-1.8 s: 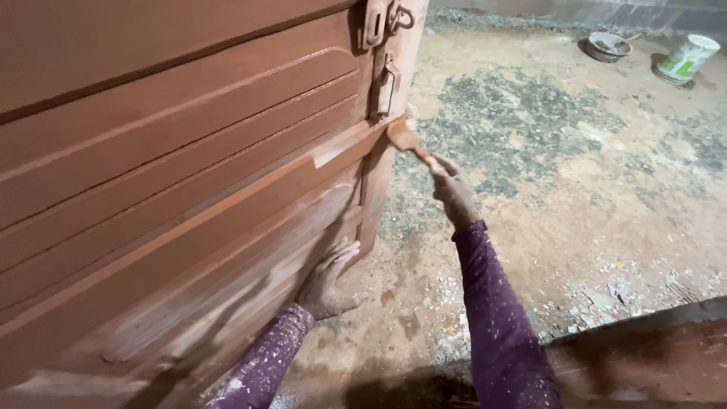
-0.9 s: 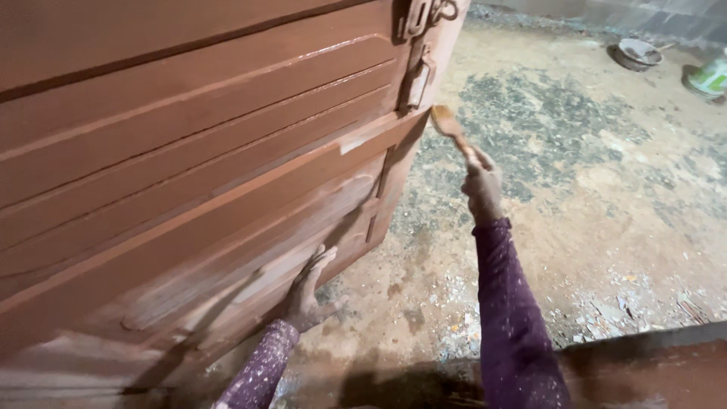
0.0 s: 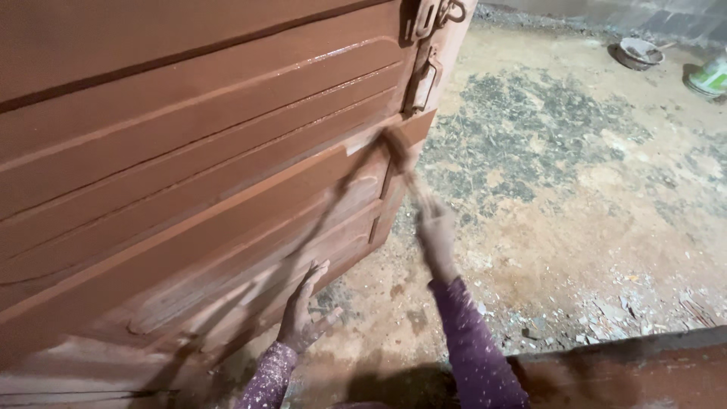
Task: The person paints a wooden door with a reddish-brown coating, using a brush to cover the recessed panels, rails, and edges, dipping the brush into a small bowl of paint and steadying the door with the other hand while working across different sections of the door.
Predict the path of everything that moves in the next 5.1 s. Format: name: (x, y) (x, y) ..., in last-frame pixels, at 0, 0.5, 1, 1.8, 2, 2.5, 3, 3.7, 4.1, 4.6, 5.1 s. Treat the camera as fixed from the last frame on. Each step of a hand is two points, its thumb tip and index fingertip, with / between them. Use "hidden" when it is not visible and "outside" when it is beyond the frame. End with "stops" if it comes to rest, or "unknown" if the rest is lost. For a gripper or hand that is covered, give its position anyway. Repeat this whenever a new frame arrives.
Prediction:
wooden-handled paintbrush: (408, 173) (407, 164) (426, 156) (398, 157) (369, 179) (452, 140) (444, 140) (447, 130) (481, 121) (466, 126) (465, 124)
left hand: (340, 310)/(324, 265) (337, 310)/(320, 265) (350, 293)/(335, 246) (350, 292)/(337, 246) (350, 294)/(337, 247) (347, 301)/(334, 255) (343, 303)/(331, 256) (343, 303)/(329, 255) stops
right hand: (416, 201)/(411, 194) (414, 185)/(416, 171) (425, 172)/(426, 160) (408, 177)/(412, 162) (408, 189)/(400, 177) (460, 150)/(462, 143) (460, 152)/(455, 145) (455, 150)/(456, 131) (471, 143)/(474, 123) (472, 157)/(473, 137) (474, 158)/(473, 138)

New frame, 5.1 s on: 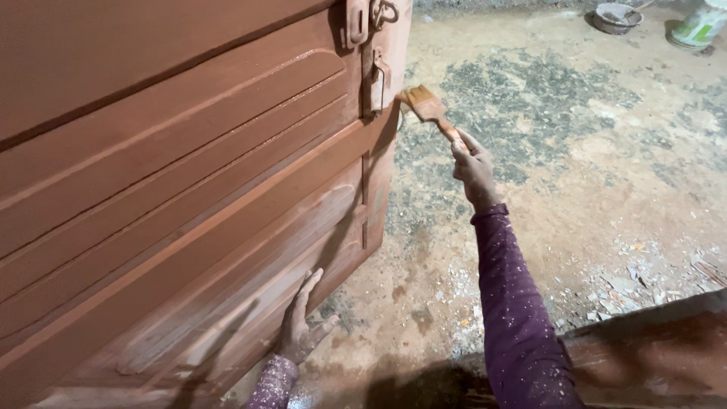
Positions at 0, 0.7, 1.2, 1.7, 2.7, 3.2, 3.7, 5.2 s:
wooden-handled paintbrush: (438, 118) (364, 182) (361, 195) (347, 213) (299, 246) (246, 289) (258, 268) (167, 344)
left hand: (338, 319)/(317, 272) (330, 292)/(306, 251) (275, 297)/(250, 252) (202, 349)/(163, 308) (189, 386)/(154, 343) (225, 363)/(196, 327) (222, 375)/(191, 339) (200, 372)/(214, 342)
right hand: (452, 151)/(450, 131) (391, 210)/(385, 198) (382, 219)/(380, 204) (359, 244)/(356, 225) (329, 269)/(326, 248) (299, 307)/(294, 285) (299, 299)/(297, 276) (226, 376)/(214, 341)

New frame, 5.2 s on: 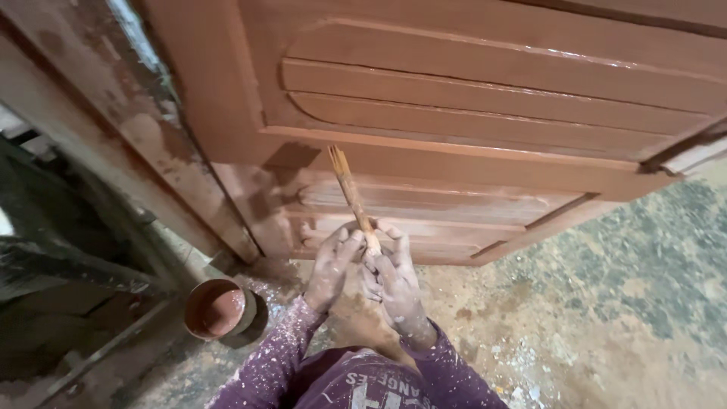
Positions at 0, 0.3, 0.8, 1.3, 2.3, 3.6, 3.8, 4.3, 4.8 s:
wooden-handled paintbrush: (354, 201) (301, 168) (316, 158) (337, 172) (357, 175) (299, 175) (326, 166) (344, 171) (416, 191)
left hand: (354, 237)/(369, 225) (281, 226)/(316, 213) (255, 225)/(282, 203) (234, 234)/(258, 205) (222, 236)/(230, 187) (237, 242)/(249, 197) (251, 239)/(258, 196) (243, 242)/(255, 200) (259, 239)/(270, 194)
right hand: (373, 255)/(378, 226) (332, 219)/(329, 189) (301, 214)/(321, 184) (332, 215)/(339, 193) (339, 218)/(357, 200) (310, 225)/(318, 190) (326, 216)/(343, 178) (330, 222)/(353, 184) (387, 228)/(416, 203)

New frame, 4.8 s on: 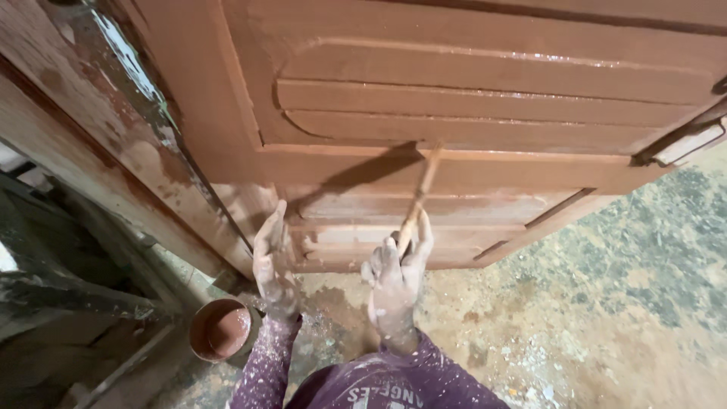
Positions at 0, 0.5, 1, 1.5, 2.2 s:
wooden-handled paintbrush: (419, 199) (282, 212) (279, 166) (292, 155) (266, 178)
left hand: (268, 257)/(276, 212) (247, 268)/(254, 221) (252, 260)/(258, 212) (244, 266)/(248, 218) (252, 269)/(258, 221)
right hand: (394, 237)/(420, 210) (301, 246)/(308, 201) (301, 224)/(302, 178) (308, 206)/(306, 166) (300, 233)/(290, 194)

